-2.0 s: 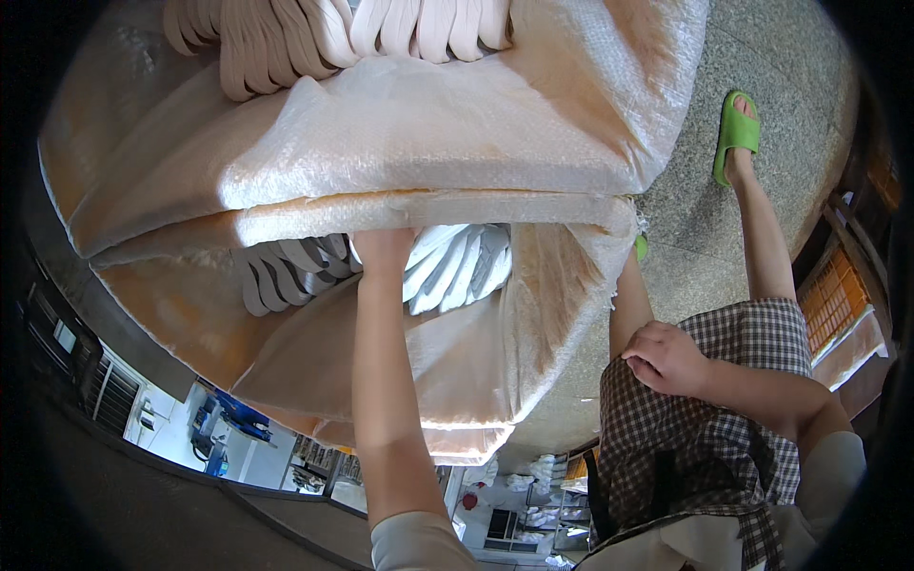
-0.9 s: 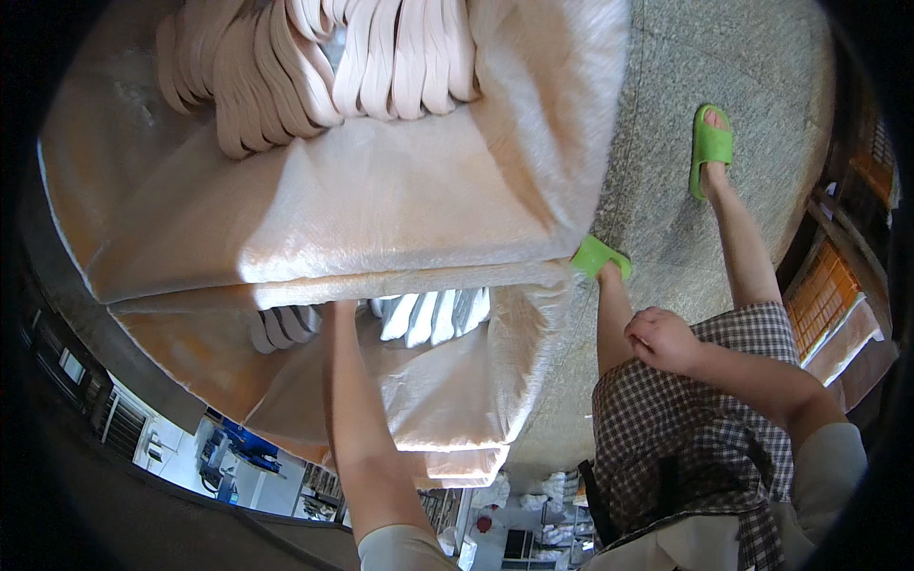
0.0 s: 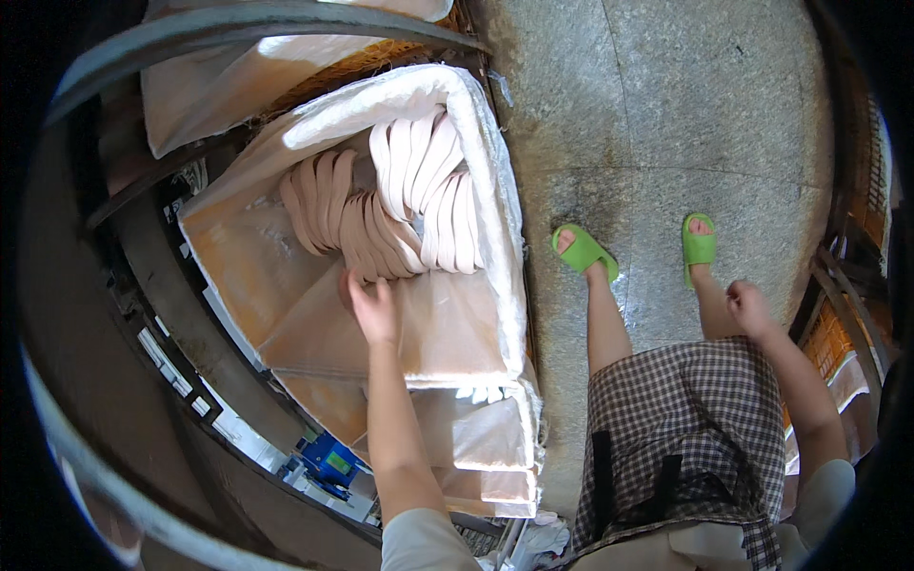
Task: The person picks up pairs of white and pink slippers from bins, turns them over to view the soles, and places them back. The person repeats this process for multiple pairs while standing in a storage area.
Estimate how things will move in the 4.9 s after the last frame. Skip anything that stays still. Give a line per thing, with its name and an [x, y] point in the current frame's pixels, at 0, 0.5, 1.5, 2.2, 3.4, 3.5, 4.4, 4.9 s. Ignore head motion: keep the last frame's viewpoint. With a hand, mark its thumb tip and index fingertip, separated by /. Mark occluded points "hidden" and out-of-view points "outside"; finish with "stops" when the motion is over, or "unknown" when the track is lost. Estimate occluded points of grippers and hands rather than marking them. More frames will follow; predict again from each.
bunch of three pink slipper soles: [320, 197] [322, 187] [306, 249] [473, 291] [509, 332] [500, 334] [511, 366] [474, 401]
left hand: [380, 281]/[352, 269] [345, 214]/[310, 204] [317, 265]/[283, 258] [509, 321]/[539, 272] [532, 321]/[553, 270] [533, 322]/[555, 271] [531, 320]/[553, 266] [503, 362]/[524, 308]
right hand: [734, 301]/[732, 294] [671, 271]/[671, 254] [494, 273]/[477, 250] [685, 484]/[675, 286] [697, 525]/[741, 315] [683, 520]/[726, 314] [665, 524]/[689, 328] [638, 536]/[660, 339]

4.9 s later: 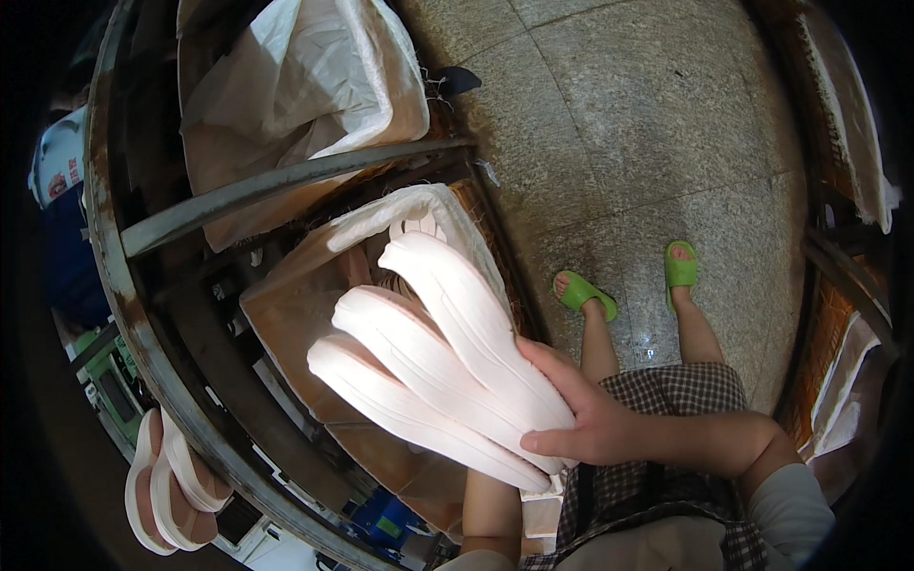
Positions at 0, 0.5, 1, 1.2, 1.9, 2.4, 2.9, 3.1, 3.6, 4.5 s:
bunch of three pink slipper soles: [436, 368] [429, 354] [373, 351] [348, 326] [333, 281] [339, 272] stops
left hand: [486, 379]/[501, 346] [490, 379]/[505, 347] [400, 392]/[389, 383] [356, 361]/[326, 359] [347, 306]/[321, 306] [365, 287]/[352, 275] [369, 288]/[368, 271] [365, 291]/[359, 278] [369, 307]/[350, 288] [389, 306]/[367, 309]
right hand: [528, 445]/[518, 341] [516, 438]/[507, 338] [513, 356]/[507, 313] [482, 337]/[466, 318] [495, 310]/[485, 299] [494, 310]/[494, 300] [495, 311]/[490, 303] [492, 311]/[488, 304] [487, 307]/[488, 299] [477, 304]/[466, 293]

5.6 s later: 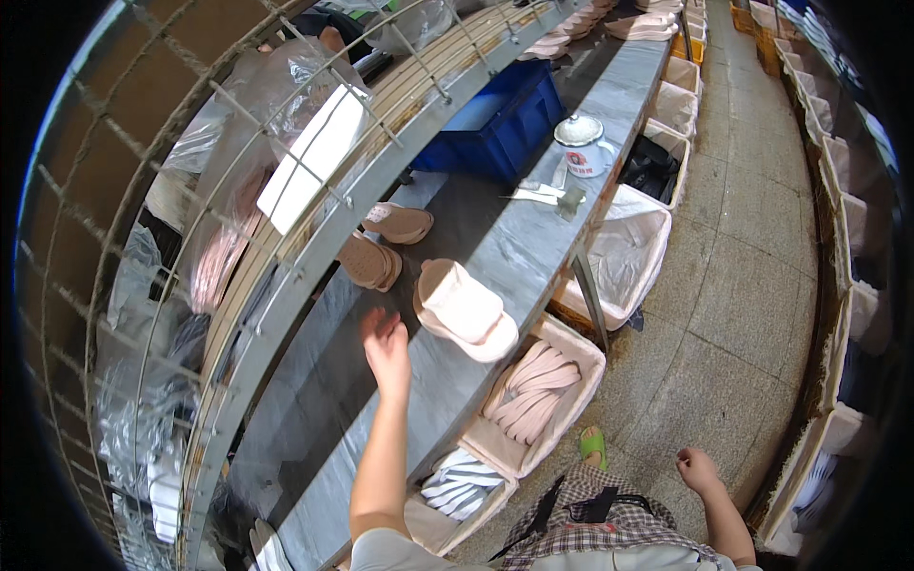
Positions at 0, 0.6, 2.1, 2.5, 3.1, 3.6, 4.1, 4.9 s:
pink perforated slipper sole: [397, 228] hidden [685, 284] [679, 288] [666, 300] [658, 314] [664, 320] [674, 319]
pink perforated slipper sole: [397, 218] hidden [718, 266] [713, 269] [699, 278] [691, 290] [698, 299] [709, 294]
left hand: [400, 326]/[374, 308] [402, 236]/[406, 237] [683, 275]/[685, 264] [674, 279]/[679, 270] [644, 283]/[665, 273] [652, 292]/[676, 282] [673, 304]/[687, 296] [653, 304]/[665, 290]
right hand: [680, 465]/[682, 461] [648, 445]/[651, 439] [743, 343]/[736, 267] [738, 350]/[734, 268] [733, 361]/[731, 273] [729, 385]/[726, 287] [724, 403]/[726, 299] [735, 383]/[725, 295]

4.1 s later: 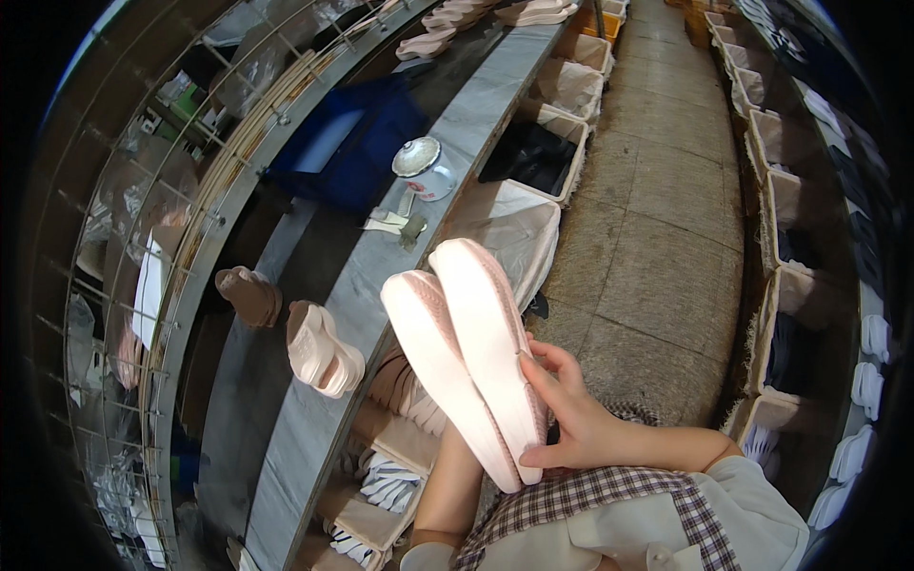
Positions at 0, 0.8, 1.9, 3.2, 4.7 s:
pink perforated slipper sole: [444, 380] [462, 375] [495, 366] [490, 386] [459, 365]
pink perforated slipper sole: [491, 354] [509, 346] [525, 356] [535, 337] [505, 342]
left hand: [481, 347]/[508, 332] [460, 348]/[483, 327] [481, 346]/[514, 337] [482, 351]/[428, 313] [473, 369]/[470, 339]
right hand: [518, 465]/[519, 359] [535, 443]/[526, 349] [533, 360]/[520, 334] [520, 377]/[509, 323] [565, 384]/[536, 358]

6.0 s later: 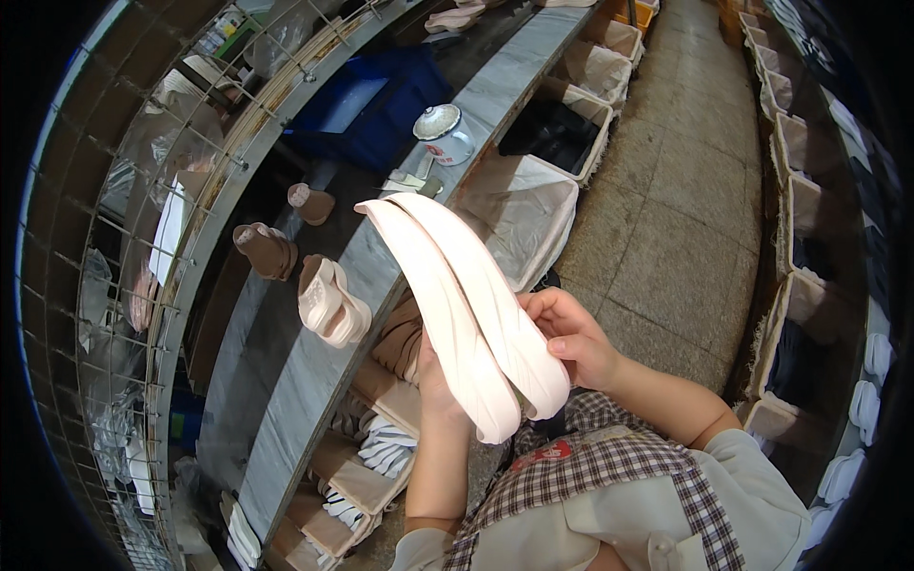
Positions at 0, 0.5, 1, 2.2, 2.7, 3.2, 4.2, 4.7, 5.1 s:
pink perforated slipper sole: [446, 321] [455, 297] [455, 298] [445, 300] [449, 298] [449, 298] [395, 313] [358, 342] [319, 398]
pink perforated slipper sole: [490, 300] [489, 279] [500, 280] [491, 271] [490, 272] [489, 271] [424, 288] [382, 321] [368, 260]
left hand: [451, 324]/[462, 295] [465, 322]/[426, 279] [459, 346]/[419, 283] [464, 369]/[411, 307] [456, 357]/[417, 303] [450, 346]/[415, 296] [404, 363]/[384, 328] [395, 370]/[357, 347] [316, 418]/[301, 416]
right hand: [549, 343]/[525, 317] [520, 316]/[512, 260] [526, 295]/[488, 269] [508, 291]/[467, 307] [500, 290]/[460, 298] [499, 288]/[459, 299] [456, 308]/[417, 313] [420, 340]/[400, 313] [392, 260]/[384, 241]

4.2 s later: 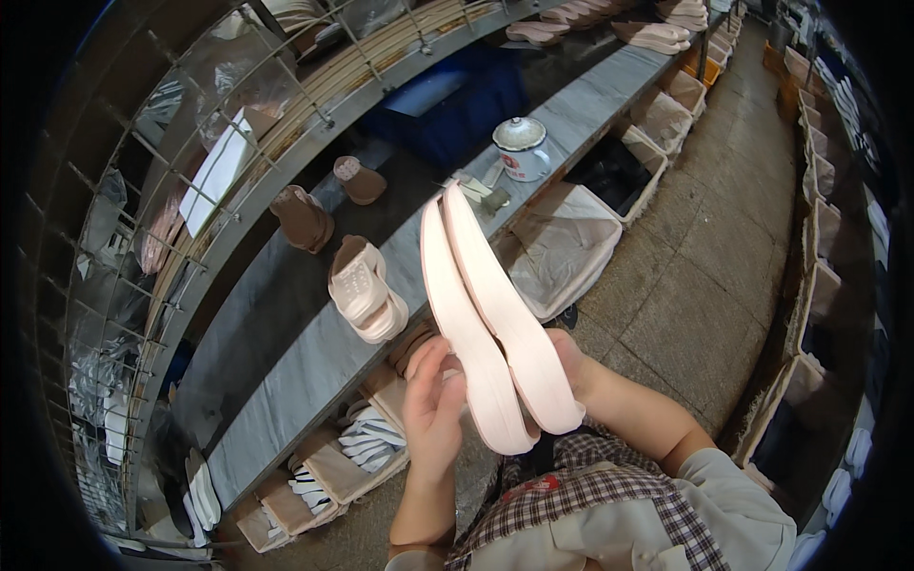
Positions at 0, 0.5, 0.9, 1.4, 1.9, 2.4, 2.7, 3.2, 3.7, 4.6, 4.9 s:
pink perforated slipper sole: [463, 328] [402, 345] [334, 389] [323, 382] [305, 392] [443, 302] [540, 256] [546, 267] [535, 283] [579, 322] [572, 325]
pink perforated slipper sole: [507, 311] [439, 331] [423, 258] [406, 260] stops
pink perforated slipper sole: [358, 180] [358, 180] [358, 180] [383, 180] [433, 183] [558, 196] [610, 317] [626, 364] [637, 296] [627, 331] [621, 330]
left hand: [461, 383]/[448, 342] [442, 385]/[400, 350] [327, 410]/[308, 403] [306, 391]/[301, 384] [296, 414]/[287, 398] [478, 353]/[444, 313] [574, 333]/[553, 284] [573, 313]/[526, 280] [551, 331]/[529, 279] [564, 377]/[566, 314] [556, 384]/[556, 315]
right hand: [525, 336]/[486, 333] [472, 358]/[450, 323] [448, 264]/[440, 241] [392, 206]/[396, 193] [391, 150]/[388, 140] [594, 159]/[620, 172] [629, 324]/[654, 338] [637, 394]/[674, 407] [656, 308]/[631, 293] [618, 321]/[575, 322] [614, 320]/[567, 320]

